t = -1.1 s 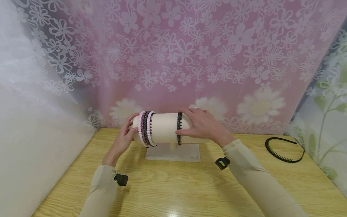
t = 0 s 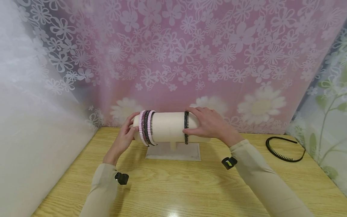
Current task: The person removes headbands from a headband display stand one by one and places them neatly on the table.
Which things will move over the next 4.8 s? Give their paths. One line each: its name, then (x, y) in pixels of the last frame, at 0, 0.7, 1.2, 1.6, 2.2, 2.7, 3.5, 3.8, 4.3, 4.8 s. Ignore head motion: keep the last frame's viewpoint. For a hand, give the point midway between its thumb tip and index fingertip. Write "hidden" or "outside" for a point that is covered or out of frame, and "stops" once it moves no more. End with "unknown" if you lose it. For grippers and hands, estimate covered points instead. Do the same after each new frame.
black toothed headband: (187, 127) (192, 127) (195, 127) (197, 127) (200, 127) (204, 127) (207, 126) (208, 126) (211, 125) (212, 124)
right hand: (188, 120) (193, 120) (196, 120) (199, 120) (201, 120) (205, 120) (209, 122) (210, 123) (213, 123) (215, 123)

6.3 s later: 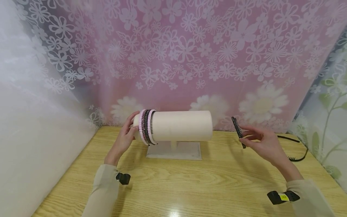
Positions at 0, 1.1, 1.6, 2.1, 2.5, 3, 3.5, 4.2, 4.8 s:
black toothed headband: (239, 131) (241, 138) (242, 139) (243, 140) (245, 141) (247, 143) stops
right hand: (243, 132) (242, 143) (240, 145) (240, 147) (241, 148) (243, 149) (244, 149) (244, 147) (244, 142)

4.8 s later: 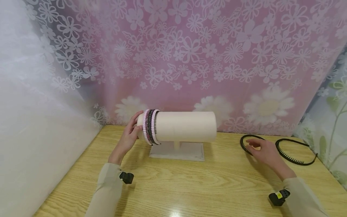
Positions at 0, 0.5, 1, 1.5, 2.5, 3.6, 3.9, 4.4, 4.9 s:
right hand: (249, 144) (245, 134) (241, 128) (235, 126) (215, 122) (198, 120) (194, 120) (188, 119) (184, 120)

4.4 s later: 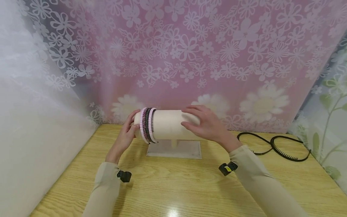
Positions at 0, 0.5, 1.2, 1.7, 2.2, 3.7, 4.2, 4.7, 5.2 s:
right hand: (186, 118) (181, 118) (175, 117) (170, 116) (162, 116) (154, 118) (155, 117) (158, 118) (160, 118)

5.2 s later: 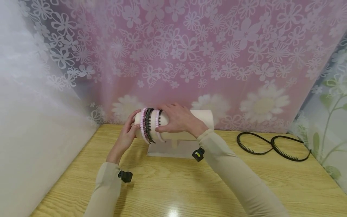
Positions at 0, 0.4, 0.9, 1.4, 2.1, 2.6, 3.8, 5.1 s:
light pink headband with black teeth: (158, 125) (161, 124) (164, 124) (167, 124) (172, 125) (176, 125) (187, 125) (198, 124)
right hand: (160, 119) (163, 119) (166, 118) (170, 118) (174, 118) (178, 119) (188, 120) (199, 119)

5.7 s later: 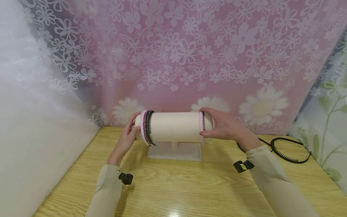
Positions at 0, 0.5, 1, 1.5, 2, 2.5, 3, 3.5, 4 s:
light pink headband with black teeth: (202, 127) (206, 126) (208, 126) (209, 126) (210, 124) (214, 123) (222, 124) (224, 133) (221, 141)
right hand: (203, 122) (207, 122) (209, 122) (212, 126) (216, 128) (221, 131) (228, 132) (229, 143) (225, 150)

